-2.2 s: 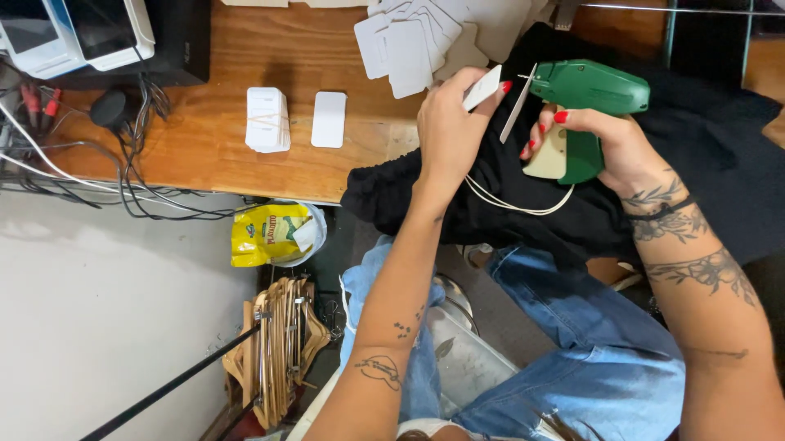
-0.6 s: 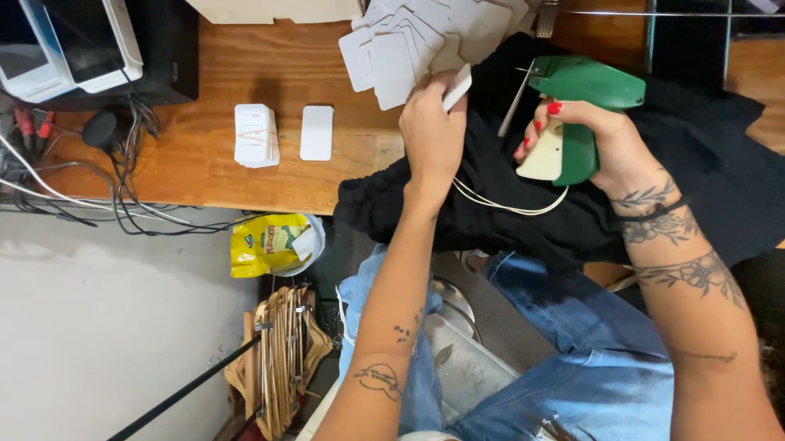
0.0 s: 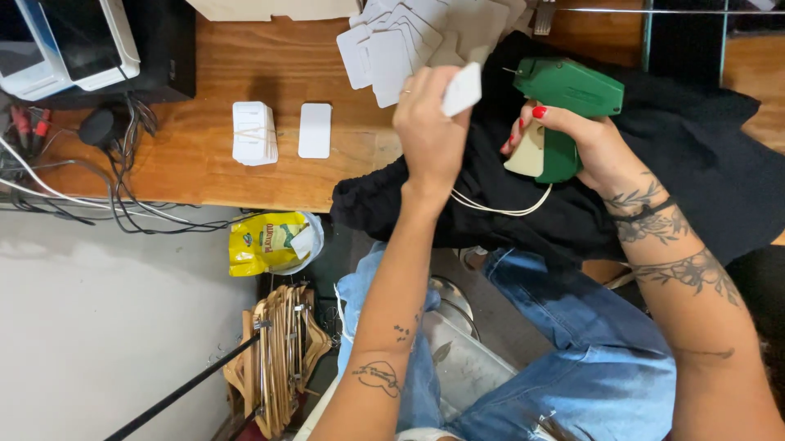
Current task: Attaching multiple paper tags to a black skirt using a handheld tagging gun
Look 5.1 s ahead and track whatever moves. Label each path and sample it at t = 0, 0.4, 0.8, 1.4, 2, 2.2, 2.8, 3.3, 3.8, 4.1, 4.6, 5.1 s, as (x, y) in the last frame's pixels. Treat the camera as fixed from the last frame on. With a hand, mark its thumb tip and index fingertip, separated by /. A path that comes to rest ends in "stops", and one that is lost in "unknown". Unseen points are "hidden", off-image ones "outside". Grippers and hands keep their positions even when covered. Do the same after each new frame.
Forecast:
green tagging gun: (564, 98) (569, 93) (587, 91) (575, 99) (572, 98) (572, 98) (581, 89) (562, 100) (570, 100) (570, 102) (570, 102) (565, 97)
small stack of white paper tags: (461, 91) (344, 59) (451, 79) (458, 74) (463, 81) (467, 84) (463, 93) (479, 99) (508, 117) (505, 127) (504, 129) (457, 81)
white paper tag: (476, 51) (393, 57) hidden hidden hidden hidden hidden hidden hidden hidden hidden hidden
white paper tag: hidden hidden (489, 67) (504, 74) (506, 73) (508, 72) (525, 85) (504, 105) (523, 80) (519, 90) (517, 91) (500, 102)
left hand: (471, 83)/(464, 80) (357, 59)/(322, 30) (489, 78)/(490, 69) (491, 72)/(494, 68) (493, 74)/(496, 71) (495, 74)/(497, 74) (470, 103)/(444, 95) (482, 100)/(489, 82) (488, 106)/(508, 79) (494, 109)/(503, 86) (490, 103)/(503, 87) (464, 83)/(459, 62)
right hand: (536, 112)/(524, 125) (540, 110)/(528, 122) (563, 111)/(540, 124) (547, 117)/(530, 127) (543, 117)/(527, 125) (544, 117)/(528, 127) (562, 104)/(539, 117) (536, 118)/(523, 131) (542, 117)/(528, 96) (539, 119)/(530, 114) (533, 116)/(532, 147) (535, 110)/(525, 128)

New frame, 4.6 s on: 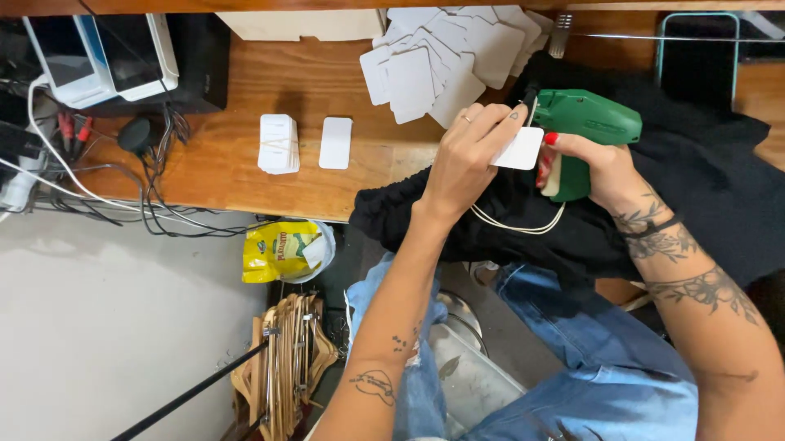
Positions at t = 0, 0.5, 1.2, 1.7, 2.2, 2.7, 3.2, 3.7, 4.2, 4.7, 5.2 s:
green tagging gun: (583, 125) (578, 120) (581, 117) (601, 112) (583, 119) (581, 114) (578, 115) (584, 110) (572, 117) (573, 125) (578, 124)
small stack of white paper tags: (519, 148) (475, 102) (383, 68) (478, 104) (494, 95) (485, 91) (483, 97) (503, 98) (471, 115) (502, 134) (513, 146)
white paper tag: (532, 113) (515, 122) hidden hidden hidden hidden hidden hidden hidden hidden hidden
white paper tag: hidden hidden hidden (511, 105) (526, 92) (523, 85) (519, 86) (533, 86) (513, 125) (521, 110) (528, 110)
left hand: (506, 123)/(519, 109) (481, 104)/(476, 85) (389, 55)/(362, 59) (503, 93)/(498, 92) (512, 98)/(509, 84) (511, 95)/(505, 82) (506, 97)/(500, 89) (508, 105)/(518, 84) (486, 110)/(483, 108) (498, 122)/(501, 113) (510, 126)/(516, 109)
right hand: (547, 137)/(545, 166) (549, 131)/(539, 148) (549, 127)/(541, 144) (564, 119)/(545, 130) (545, 137)/(529, 146) (549, 122)/(536, 140) (548, 124)/(532, 140) (556, 119)/(543, 135) (549, 135)/(538, 148) (538, 140)/(532, 149) (545, 137)/(543, 163)

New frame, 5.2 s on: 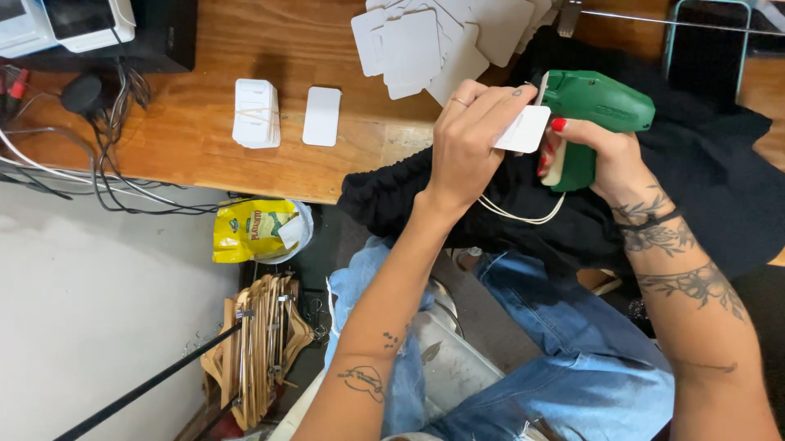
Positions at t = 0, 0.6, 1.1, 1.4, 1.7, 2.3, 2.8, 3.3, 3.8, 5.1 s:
green tagging gun: (591, 109) (590, 96) (590, 102) (607, 98) (599, 106) (594, 107) (597, 109) (617, 95) (597, 109) (597, 99)
small stack of white paper tags: (522, 129) (494, 87) (361, 42) (449, 63) (476, 63) (486, 78) (519, 97) (490, 95) (510, 108) (491, 81)
white paper tag: (541, 89) (541, 65) hidden hidden hidden hidden hidden hidden hidden hidden
white paper tag: hidden hidden hidden (481, 54) (521, 72) (528, 74) (548, 75) (556, 77) (535, 109) (518, 48)
left hand: (521, 107)/(530, 87) (527, 93)/(503, 58) (363, 24)/(344, 24) (478, 60)/(486, 49) (523, 81)/(497, 80) (523, 74)/(513, 85) (530, 93)/(539, 81) (509, 99)/(468, 116) (501, 107)/(523, 83) (494, 79)/(498, 59)
right hand: (555, 120)/(550, 150) (559, 110)/(546, 116) (558, 114)/(544, 129) (574, 111)/(555, 125) (563, 121)/(547, 131) (556, 120)/(543, 131) (557, 121)/(546, 132) (596, 106)/(573, 121) (558, 125)/(546, 134) (561, 110)/(549, 124)

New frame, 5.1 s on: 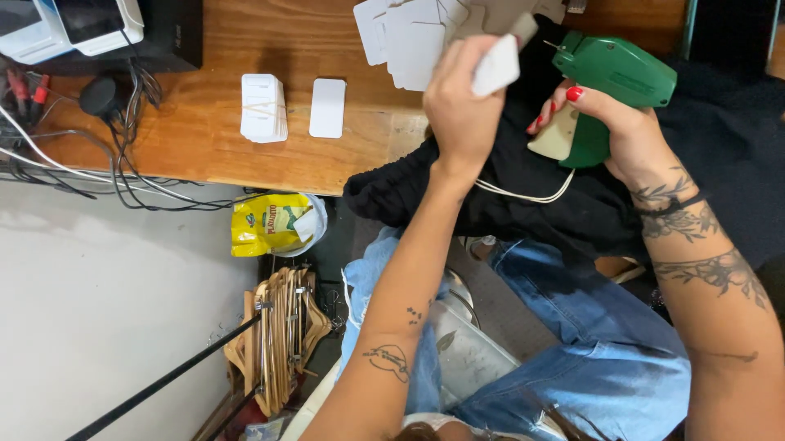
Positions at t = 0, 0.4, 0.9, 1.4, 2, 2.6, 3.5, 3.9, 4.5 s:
green tagging gun: (607, 80) (612, 80) (611, 86) (607, 86) (607, 84) (631, 68) (597, 88) (606, 83) (603, 79)
small stack of white paper tags: (495, 66) (378, 40) (490, 49) (493, 53) (500, 59) (512, 79) (529, 106) (538, 103) (502, 66)
white paper tag: hidden hidden (532, 46) (536, 53) (538, 53) (565, 58) (540, 73) (554, 65) (531, 85)
left hand: (499, 64)/(502, 43) (372, 20)/outside (519, 43)/(516, 52) (528, 49)/(522, 59) (526, 56)/(531, 54) (522, 64)/(540, 41) (537, 97)/(527, 79) (523, 93)/(539, 60) (504, 71)/(502, 61)
right hand: (569, 93)/(557, 108) (574, 92)/(563, 108) (572, 103)/(556, 115) (567, 101)/(552, 114) (569, 103)/(552, 112) (594, 82)/(572, 95) (565, 104)/(561, 84) (573, 100)/(552, 104) (569, 93)/(555, 114)

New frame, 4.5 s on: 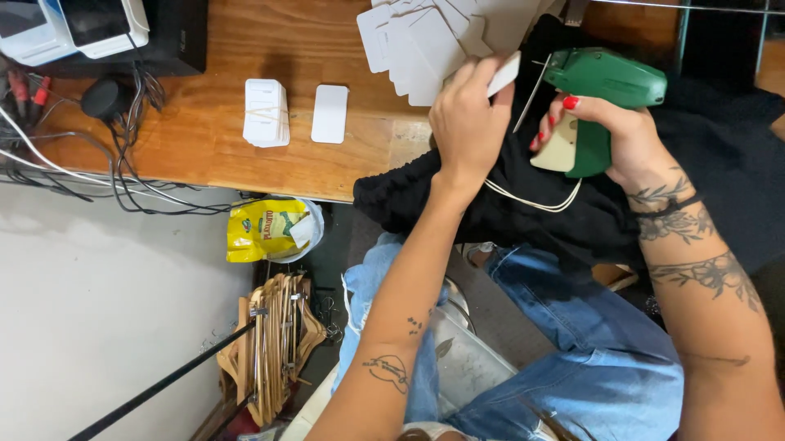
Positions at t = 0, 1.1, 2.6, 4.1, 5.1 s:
small stack of white paper tags: (503, 75) (356, 40) (527, 63) (543, 90) (533, 76)
left hand: (505, 80)/(503, 69) (353, 49)/(301, 23) (524, 66)/(537, 43) (527, 104)/(536, 66) (532, 73)/(520, 89)
right hand: (568, 102)/(554, 122) (574, 102)/(560, 108) (584, 104)/(558, 112) (571, 108)/(551, 118) (566, 102)/(554, 114)

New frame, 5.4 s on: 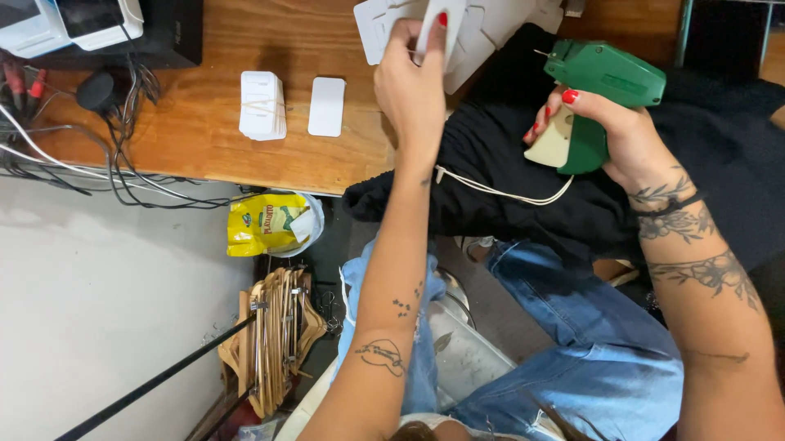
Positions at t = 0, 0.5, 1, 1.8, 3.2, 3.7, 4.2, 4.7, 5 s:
green tagging gun: (600, 83) (602, 83) (606, 83) (616, 81) (665, 60) (690, 65) (683, 54) (656, 66) (649, 66)
small stack of white paper tags: (326, 107) (332, 99) (338, 92) (472, 170) (565, 31) (572, 52) (555, 19) (566, 19) (572, 30)
left hand: (438, 20)/(434, 40) (352, 84)/(322, 63) (342, 98)/(313, 60) (496, 164)/(500, 154) (567, 35)/outside (585, 47)/(598, 40) (557, 5)/outside (572, 23)/(568, 4) (585, 34)/(584, 19)
right hand: (567, 97)/(552, 112) (567, 96)/(553, 112) (563, 96)/(544, 110) (579, 91)/(557, 108) (659, 66)/(613, 87) (688, 77)/(629, 104) (662, 66)/(617, 72) (622, 72)/(595, 84) (618, 67)/(591, 78)

